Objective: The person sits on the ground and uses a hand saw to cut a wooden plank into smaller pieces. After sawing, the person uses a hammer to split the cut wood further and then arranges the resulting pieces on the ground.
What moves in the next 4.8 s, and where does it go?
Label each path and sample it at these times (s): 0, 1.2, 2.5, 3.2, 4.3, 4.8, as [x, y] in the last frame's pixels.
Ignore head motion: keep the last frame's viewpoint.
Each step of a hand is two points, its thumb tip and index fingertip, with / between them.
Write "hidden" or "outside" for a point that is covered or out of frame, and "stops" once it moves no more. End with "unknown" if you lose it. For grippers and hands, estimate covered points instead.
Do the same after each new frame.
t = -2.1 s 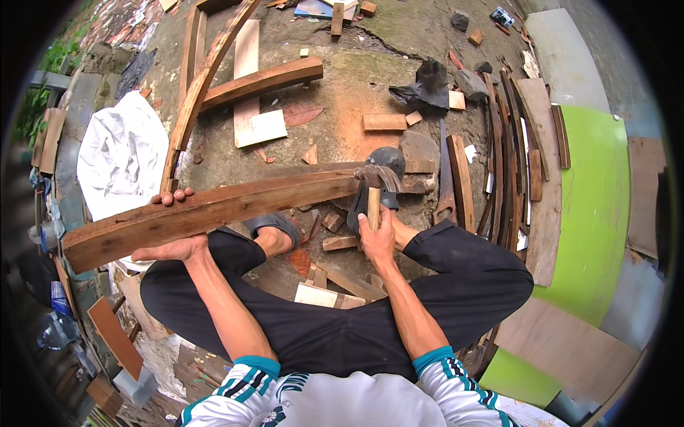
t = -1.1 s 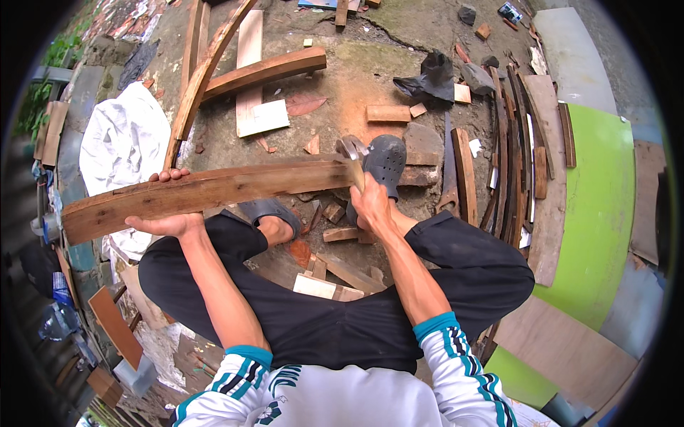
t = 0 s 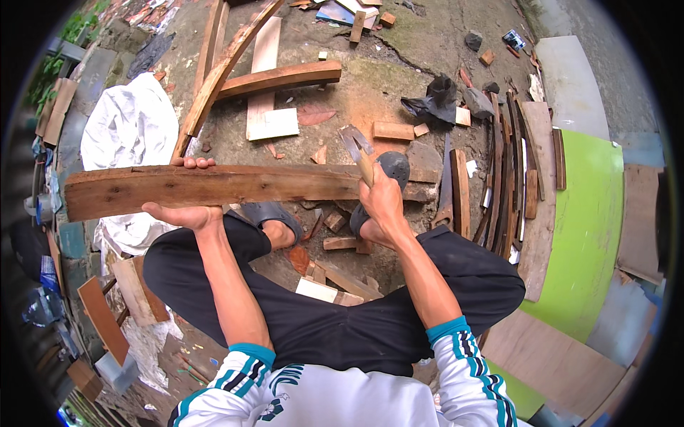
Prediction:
long brown wooden plank: [219, 186] [212, 205] [190, 206] [195, 203] [221, 196] [250, 164]
claw hammer with wooden handle: [364, 163] [375, 167] [364, 196] [348, 180] [371, 196] [421, 205]
left hand: [141, 214]/[181, 160] [155, 252]/[188, 178] [121, 231]/[129, 203] [119, 213]/[126, 206] [143, 204]/[155, 189] [176, 172]/[194, 149]
right hand: [363, 183]/[371, 176] [389, 186]/[392, 180] [348, 207]/[354, 211] [327, 195]/[334, 194] [356, 216]/[362, 214] [400, 204]/[403, 205]

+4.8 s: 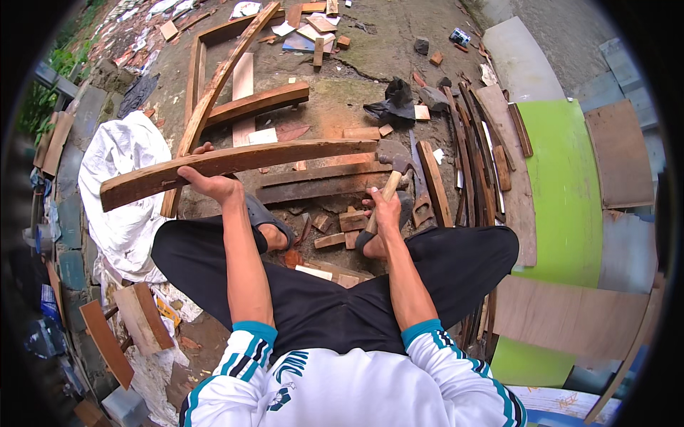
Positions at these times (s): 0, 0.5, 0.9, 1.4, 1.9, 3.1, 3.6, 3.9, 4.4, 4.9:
long brown wooden plank: [240, 160] [264, 185] [280, 214] [308, 178] [367, 144] [359, 177] [359, 178] [361, 173] [365, 173] [370, 174]
claw hammer with wooden handle: [391, 186] [367, 195] [334, 183] [347, 167] [378, 170] [432, 185] [426, 192] [424, 183] [421, 194] [425, 189]
left hand: [182, 167]/[194, 153] [223, 189]/[230, 190] [252, 232]/[253, 229] [270, 233]/[284, 243] [336, 209]/[321, 163] [308, 208]/[327, 174] [314, 208]/[330, 173] [314, 206]/[330, 172] [349, 188]/[343, 165] [365, 171]/[353, 172]
right hand: [372, 188]/[376, 190] [348, 193]/[353, 197] [310, 174]/[320, 183] [324, 162]/[334, 168] [356, 165]/[363, 163] [416, 179]/[418, 184] [414, 189]/[414, 196] [409, 182]/[410, 189] [410, 196]/[410, 204] [411, 195]/[416, 192]

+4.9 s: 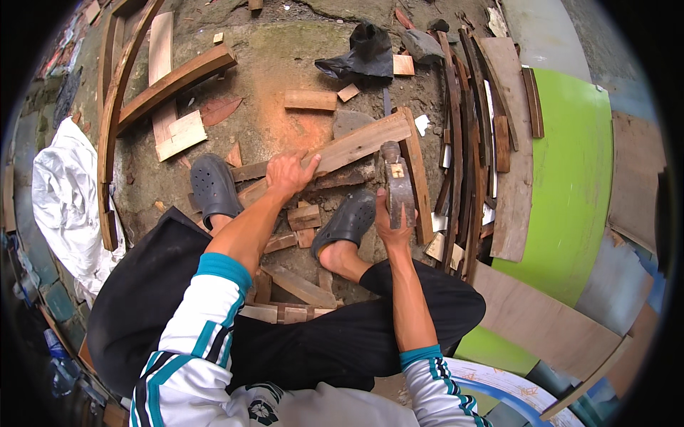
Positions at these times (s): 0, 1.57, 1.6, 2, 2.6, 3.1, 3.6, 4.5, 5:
long brown wooden plank: [326, 159] [328, 159] [328, 158] [328, 157] [326, 154] [326, 155] [323, 157] [329, 142] [314, 143]
claw hammer with wooden handle: [398, 192] [393, 181] [397, 183] [398, 183] [404, 180] [383, 184] [413, 190] [379, 175] [423, 150]
left hand: [318, 158]/[303, 154] [317, 159]/[303, 158] [317, 159]/[303, 158] [318, 155]/[304, 155] [318, 154]/[304, 152] [316, 155]/[302, 153] [315, 152]/[300, 152] [308, 151]/[294, 150] [298, 171]/[277, 144]
right hand: [377, 201]/[384, 195] [390, 196]/[393, 192] [393, 197]/[396, 194] [390, 195]/[396, 193] [395, 196]/[401, 197] [384, 197]/[385, 190] [397, 197]/[400, 198] [376, 189]/[383, 187] [429, 180]/[431, 175]

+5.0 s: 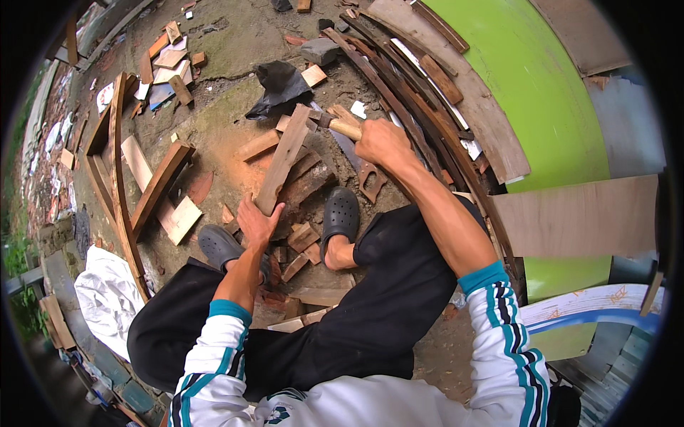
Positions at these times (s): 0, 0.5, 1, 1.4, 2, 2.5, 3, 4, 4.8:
long brown wooden plank: [276, 176] [273, 178] [216, 189] [240, 199] [300, 211] [297, 208] [317, 211] [307, 200] [307, 200]
claw hammer with wooden handle: [344, 128] [358, 115] [320, 112] [329, 155] [366, 204] [373, 213] [357, 190] [331, 215] [330, 216]
left hand: [275, 204]/[250, 191] [262, 224]/[245, 196] [230, 198]/[206, 176] [264, 188]/[240, 168] [327, 217]/[308, 207] [316, 195]/[294, 187] [328, 203]/[317, 199] [299, 273]/[293, 263] [295, 260]/[285, 250]
right hand: [364, 148]/[367, 144] [375, 142]/[377, 135] [328, 138]/[342, 128] [337, 186]/[355, 168] [370, 224]/[388, 213] [378, 237]/[400, 231] [364, 212]/[384, 214] [336, 232]/[340, 233] [335, 233]/[338, 233]

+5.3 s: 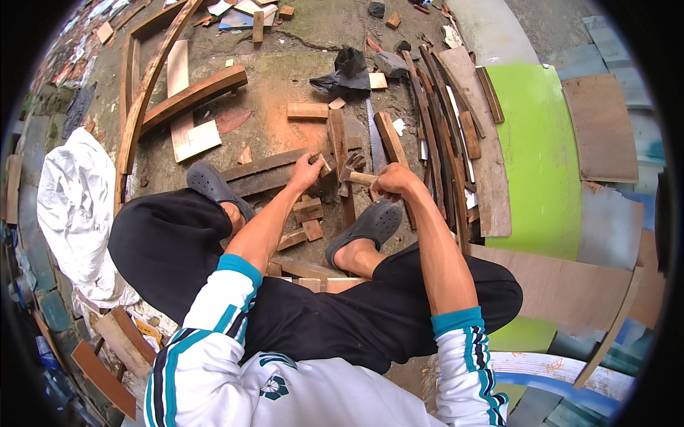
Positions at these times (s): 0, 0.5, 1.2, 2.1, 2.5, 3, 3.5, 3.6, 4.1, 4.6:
claw hammer with wooden handle: [362, 178] [367, 170] [380, 164] [350, 141] [352, 139] [348, 140] [350, 136] [348, 134] [350, 139] [382, 168]
small wooden block: [322, 164] [332, 166] [346, 164] [340, 166] [342, 163] [341, 162] [341, 161] [339, 160] [340, 158] [348, 157]
left hand: [323, 160]/[316, 156] [327, 167]/[326, 164] [342, 166]/[335, 168] [343, 164]/[339, 164] [345, 163]/[341, 162] [340, 159]/[336, 159] [339, 157]/[336, 161] [337, 156]/[334, 159] [339, 155]/[335, 172] [338, 155]/[329, 152]
right hand: [376, 190]/[378, 184] [374, 165]/[380, 159] [388, 124]/[386, 143] [340, 79]/[346, 109] [339, 87]/[348, 108] [343, 95]/[347, 114] [339, 80]/[340, 99] [339, 80]/[340, 99] [348, 91]/[349, 106] [426, 132]/[418, 155]

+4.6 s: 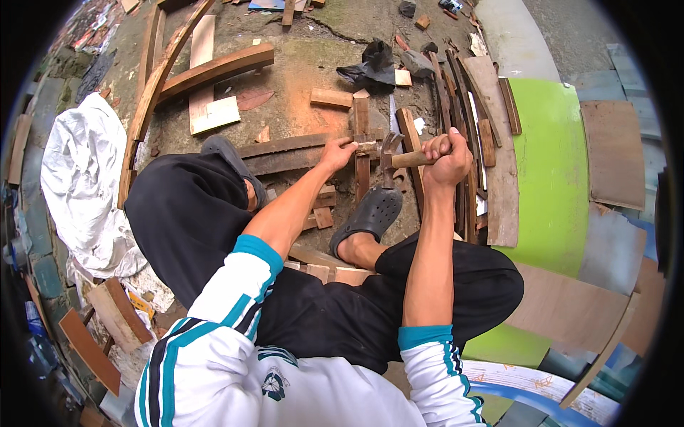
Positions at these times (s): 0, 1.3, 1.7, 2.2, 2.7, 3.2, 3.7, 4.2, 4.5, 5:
claw hammer with wooden handle: [406, 160] [372, 123] [371, 127] [363, 130] [363, 139] [367, 147] [368, 147] [369, 145] [359, 151] [358, 169]
small wooden block: [366, 148] [358, 153] [358, 153] [355, 153] [356, 158] [356, 162] [352, 162] hidden hidden hidden
left hand: [356, 145]/[346, 142] [360, 151]/[352, 148] [359, 151]/[353, 150] [352, 139]/[352, 141] [353, 152]/[354, 154] [351, 151]/[354, 154] [347, 149]/[350, 151] [373, 95]/[392, 123] [366, 116]/[387, 131] [365, 138]/[383, 149]
right hand: [453, 130]/[444, 151] [371, 70]/[373, 80] [377, 77]/[377, 90] [379, 90]/[376, 106] [381, 109]/[378, 126] [381, 128]/[375, 145] [375, 130]/[369, 148] [370, 113]/[362, 135] [364, 123]/[355, 140] [363, 141]/[356, 155]

